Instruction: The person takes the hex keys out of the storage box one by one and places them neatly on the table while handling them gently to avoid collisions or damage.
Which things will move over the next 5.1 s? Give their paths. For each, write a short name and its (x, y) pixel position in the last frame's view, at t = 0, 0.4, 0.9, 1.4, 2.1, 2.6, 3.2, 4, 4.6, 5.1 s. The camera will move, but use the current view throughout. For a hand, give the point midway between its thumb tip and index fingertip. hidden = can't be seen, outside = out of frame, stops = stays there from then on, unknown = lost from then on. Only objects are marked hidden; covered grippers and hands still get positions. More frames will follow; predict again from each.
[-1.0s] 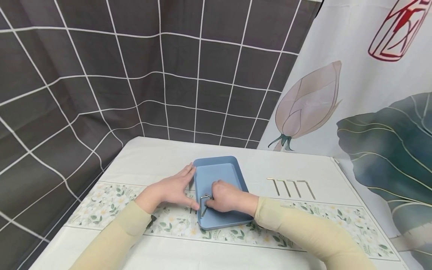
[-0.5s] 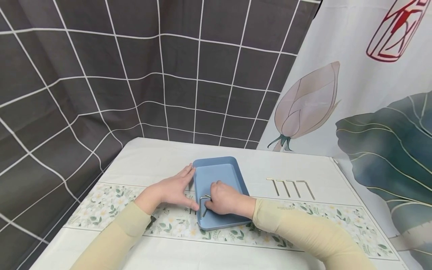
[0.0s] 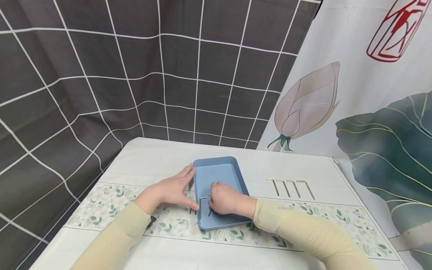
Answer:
metal L-shaped hex key: (210, 210) (210, 206) (210, 201) (212, 202) (215, 200) (219, 196) (227, 191) (237, 187) (245, 184) (250, 184)
right hand: (215, 200) (216, 199) (216, 201) (216, 203) (219, 204) (223, 200) (232, 194) (242, 190) (250, 187) (255, 187)

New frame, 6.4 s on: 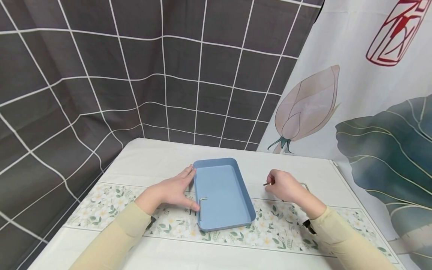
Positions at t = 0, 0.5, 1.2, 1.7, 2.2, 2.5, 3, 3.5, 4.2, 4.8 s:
metal L-shaped hex key: (267, 184) (274, 184) (287, 183) (295, 182) (301, 181) (306, 180) (312, 182) stops
right hand: (273, 187) (280, 187) (292, 186) (301, 184) (308, 183) (312, 183) (320, 184) stops

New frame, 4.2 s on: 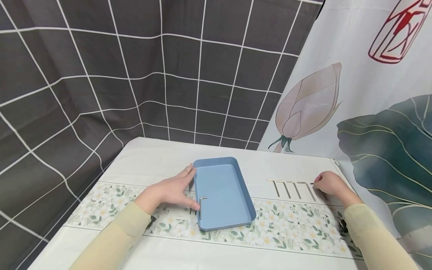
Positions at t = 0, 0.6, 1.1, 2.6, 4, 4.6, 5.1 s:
right hand: (322, 186) (322, 186) (316, 178) (282, 172) (245, 178) (234, 185) (225, 191)

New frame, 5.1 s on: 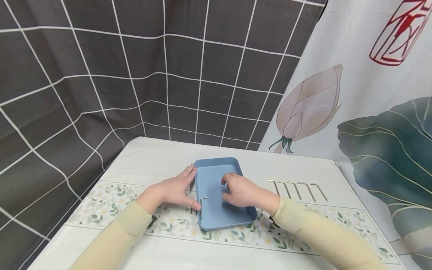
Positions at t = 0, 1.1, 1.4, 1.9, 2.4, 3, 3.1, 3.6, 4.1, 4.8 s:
metal L-shaped hex key: (202, 204) (202, 204) (202, 203) (202, 202) (209, 205) (222, 203) (222, 204) (224, 205) (224, 201) (222, 198)
right hand: (226, 191) (208, 201) (206, 202) (204, 202) (211, 204) (223, 200) (225, 201) (228, 204) (227, 207) (230, 205)

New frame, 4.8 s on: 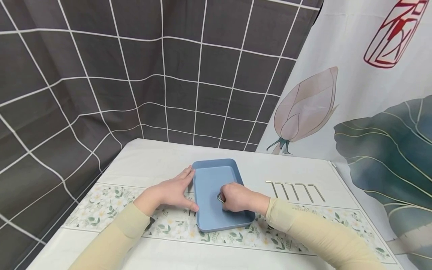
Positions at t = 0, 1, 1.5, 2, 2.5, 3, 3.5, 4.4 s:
metal L-shaped hex key: (220, 200) (222, 197) (226, 193) (234, 188) (243, 184) (253, 180) (266, 180) (292, 181)
right hand: (228, 206) (229, 204) (234, 200) (242, 196) (253, 191) (262, 187) (275, 187) (299, 188)

